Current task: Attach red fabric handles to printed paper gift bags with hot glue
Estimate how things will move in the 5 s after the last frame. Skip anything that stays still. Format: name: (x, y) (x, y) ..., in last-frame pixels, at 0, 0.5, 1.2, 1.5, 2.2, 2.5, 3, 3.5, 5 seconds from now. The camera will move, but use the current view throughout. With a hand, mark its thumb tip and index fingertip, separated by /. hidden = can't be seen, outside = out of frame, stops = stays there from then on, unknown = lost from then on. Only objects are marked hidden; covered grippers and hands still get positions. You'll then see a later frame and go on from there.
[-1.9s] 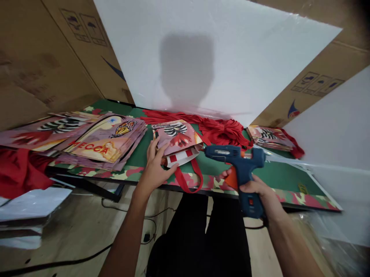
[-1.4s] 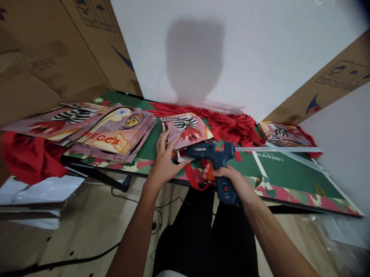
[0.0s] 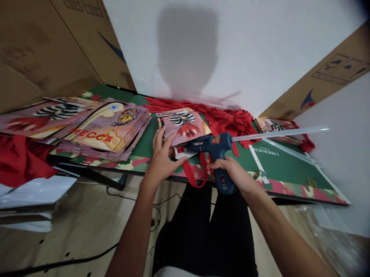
blue hot glue gun: (215, 149) (219, 147) (210, 148) (221, 151) (210, 152) (211, 151) (211, 149) (216, 150) (232, 150)
right hand: (210, 165)/(213, 167) (213, 165)/(216, 167) (206, 167)/(214, 170) (211, 170)/(214, 167) (209, 169)/(206, 166) (210, 168)/(202, 164) (208, 167)/(203, 167) (213, 167)/(211, 169) (222, 169)/(223, 168)

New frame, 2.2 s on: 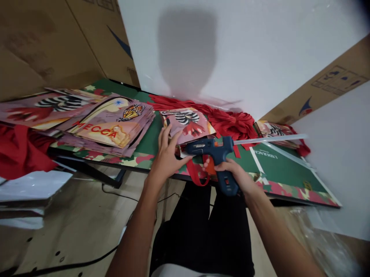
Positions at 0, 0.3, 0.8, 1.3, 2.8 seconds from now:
blue hot glue gun: (216, 151) (216, 150) (217, 149) (222, 150) (237, 151)
right hand: (215, 168)/(210, 164) (215, 167)/(206, 163) (213, 166)/(208, 166) (218, 166)/(216, 168) (227, 168)/(227, 168)

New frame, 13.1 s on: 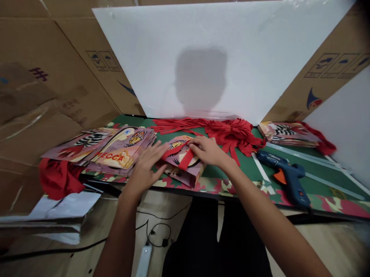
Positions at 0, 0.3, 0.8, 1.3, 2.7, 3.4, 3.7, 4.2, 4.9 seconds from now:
pink printed paper gift bag: (182, 159) (178, 155) (170, 154) (170, 153) (181, 157) (180, 157) (181, 157) (181, 158) (204, 158)
red fabric handle strip: hidden hidden (195, 137) (211, 150) (229, 165) (229, 165) (229, 165) (230, 165) (273, 188)
left hand: (166, 163)/(170, 148) (167, 169)/(172, 164) (163, 165)/(166, 158) (164, 190)/(173, 186) (164, 167)/(177, 157) (160, 181)/(164, 164) (172, 188)/(179, 182) (168, 193)/(177, 189) (179, 187)/(184, 191)
right hand: (191, 145)/(186, 147) (191, 127)/(186, 128) (204, 139)/(204, 137) (221, 162)/(220, 161) (189, 192)/(182, 180) (190, 196)/(182, 180) (194, 198)/(183, 188) (246, 181)/(247, 181) (295, 197)/(284, 177)

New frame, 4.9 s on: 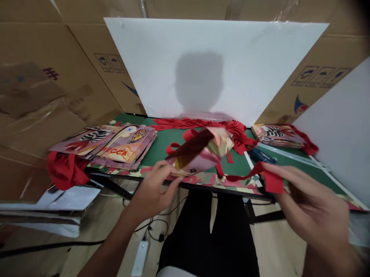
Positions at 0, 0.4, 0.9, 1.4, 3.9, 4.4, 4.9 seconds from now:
pink printed paper gift bag: (199, 152) (196, 160) (188, 155) (186, 155) (180, 147) (189, 155) (182, 164)
red fabric handle strip: (251, 173) (205, 180) (201, 179) (199, 182) (258, 191) (212, 187) (205, 167)
left hand: (179, 176)/(182, 179) (195, 175)/(187, 168) (203, 178)/(191, 173) (202, 181)/(191, 175) (176, 169)/(170, 164) (199, 178)/(182, 150) (200, 177)/(175, 158)
right hand: (270, 182)/(261, 166) (205, 177)/(200, 181) (204, 177)/(202, 185) (203, 177)/(202, 185) unknown

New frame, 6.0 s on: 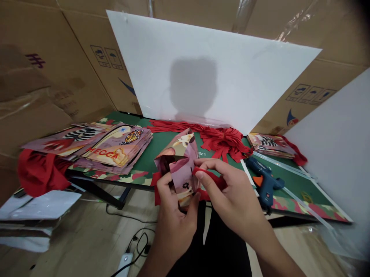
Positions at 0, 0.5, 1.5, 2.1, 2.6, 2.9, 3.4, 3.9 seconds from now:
pink printed paper gift bag: (179, 165) (180, 165) (191, 159) (177, 153) (174, 144) (174, 145) stops
red fabric handle strip: (215, 183) (215, 183) (205, 190) (193, 193) (176, 198) (176, 197) (180, 197) (181, 193)
left hand: (198, 191)/(177, 175) (197, 190)/(180, 177) (189, 190)/(197, 167) (172, 174)/(194, 162) (168, 169)/(184, 161) (166, 168)/(182, 160) (168, 168)/(175, 166) (172, 180)/(172, 174)
right hand: (200, 171)/(197, 178) (200, 173)/(198, 181) (197, 179)/(219, 172) (198, 171)/(197, 168) (186, 168)/(184, 162) (187, 174)/(181, 162) (188, 177)/(181, 158) (191, 175)/(183, 158)

